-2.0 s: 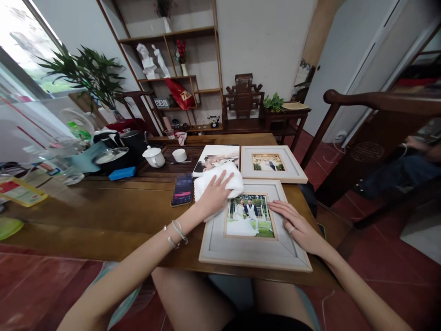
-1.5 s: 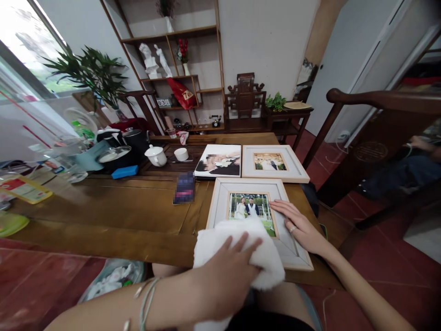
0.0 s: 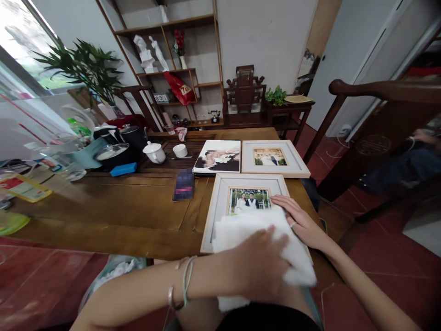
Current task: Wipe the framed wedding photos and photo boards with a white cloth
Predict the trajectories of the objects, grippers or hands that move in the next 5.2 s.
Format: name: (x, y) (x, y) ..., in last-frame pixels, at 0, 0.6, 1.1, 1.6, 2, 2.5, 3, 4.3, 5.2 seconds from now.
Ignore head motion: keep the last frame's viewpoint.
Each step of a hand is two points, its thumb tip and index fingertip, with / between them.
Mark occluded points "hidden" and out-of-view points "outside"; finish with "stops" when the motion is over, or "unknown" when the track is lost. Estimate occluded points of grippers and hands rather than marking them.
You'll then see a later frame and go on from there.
white cleaning cloth: (262, 250) (236, 211) (252, 183) (249, 239) (221, 194) (226, 254) (220, 185) (226, 184) (229, 186)
left hand: (277, 275)/(281, 262) (254, 225)/(257, 215) (255, 196)/(266, 197) (255, 266)/(262, 257) (233, 211)/(239, 205) (238, 288)/(245, 278) (228, 195)/(230, 197) (233, 201)/(239, 196) (243, 202)/(244, 196)

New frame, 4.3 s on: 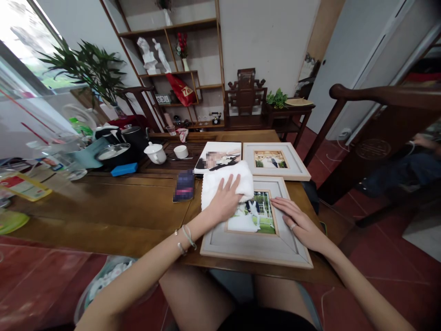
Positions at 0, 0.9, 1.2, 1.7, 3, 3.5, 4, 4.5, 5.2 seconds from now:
white cleaning cloth: (227, 186) (230, 188) (242, 215) (238, 197) (242, 187) (230, 248) (231, 245) (207, 230) (209, 228)
framed garden wedding photo: (252, 212) (252, 212) (252, 212) (252, 212) (252, 212) (252, 211) (256, 216) (310, 194) (273, 154)
left hand: (234, 203)/(239, 198) (244, 204)/(245, 198) (256, 238)/(259, 231) (253, 217)/(255, 212) (245, 201)/(250, 204) (226, 282)/(243, 286) (227, 264)/(252, 245) (209, 248)/(227, 227) (215, 253)/(233, 241)
right hand: (284, 216)/(271, 203) (284, 216)/(270, 204) (284, 217)/(271, 204) (284, 216)/(271, 204) (285, 217)/(270, 204) (285, 212)/(289, 192) (292, 234)/(293, 215) (367, 223)/(369, 198) (299, 160)/(297, 155)

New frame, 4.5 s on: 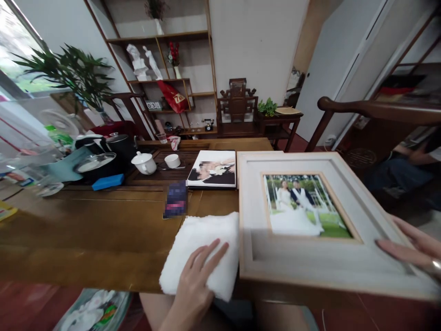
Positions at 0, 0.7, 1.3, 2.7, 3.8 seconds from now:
framed garden wedding photo: (307, 207) (268, 164) stops
left hand: (204, 275)/(224, 248) (211, 280)/(231, 263) (210, 281)/(232, 258) (210, 282)/(224, 281) (209, 271)/(226, 243)
right hand: (367, 239)/(365, 211) (294, 171)/(291, 164) (293, 168)/(295, 166) (294, 173)/(299, 175) (220, 155)/(225, 150)

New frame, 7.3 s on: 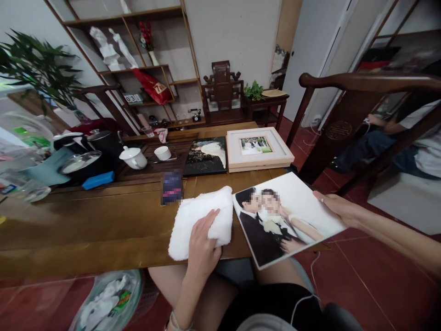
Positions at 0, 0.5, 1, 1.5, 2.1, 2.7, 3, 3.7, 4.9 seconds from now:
white cleaning cloth: (201, 222) (200, 222) (198, 221) (197, 221) (210, 210) (215, 208) (220, 189) (225, 211) (220, 205)
white couple portrait photo board: (283, 220) (268, 213) (262, 214) (264, 215) (249, 213) stops
left hand: (212, 237)/(224, 219) (211, 237)/(221, 229) (213, 230)/(218, 227) (212, 232)/(220, 227) (222, 221)/(230, 216) (225, 226)/(237, 219) (226, 210)/(227, 200) (236, 234)/(240, 220) (229, 225)/(236, 216)

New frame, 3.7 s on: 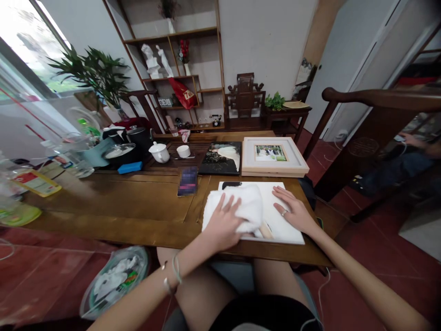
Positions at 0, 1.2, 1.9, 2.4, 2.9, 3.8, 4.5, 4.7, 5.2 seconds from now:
white cleaning cloth: (233, 210) (230, 204) (226, 200) (230, 198) (246, 231) (235, 194) (233, 198) (225, 187) (230, 220)
left hand: (241, 233)/(247, 221) (236, 224)/(243, 216) (232, 219)/(239, 212) (237, 214)/(243, 207) (252, 254)/(262, 239) (247, 208)/(250, 200) (241, 215)/(247, 209) (232, 199)/(237, 191) (230, 241)/(239, 238)

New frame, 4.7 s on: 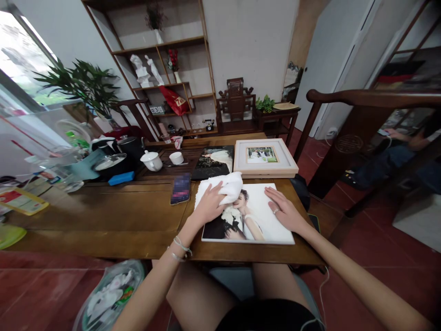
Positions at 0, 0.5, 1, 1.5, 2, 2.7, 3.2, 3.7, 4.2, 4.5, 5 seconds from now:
white cleaning cloth: (219, 191) (225, 225) (235, 214) (234, 204) (258, 239) (253, 186) (219, 209) (216, 193) (233, 239) (218, 200) (222, 211)
left hand: (226, 203)/(231, 195) (225, 247)/(235, 242) (245, 236)/(248, 229) (250, 221)/(251, 214) (273, 269)/(272, 257) (255, 191)/(262, 191) (222, 226)/(234, 222) (226, 208)/(231, 201) (233, 264)/(250, 248) (227, 216)/(232, 208) (231, 231)/(237, 222)

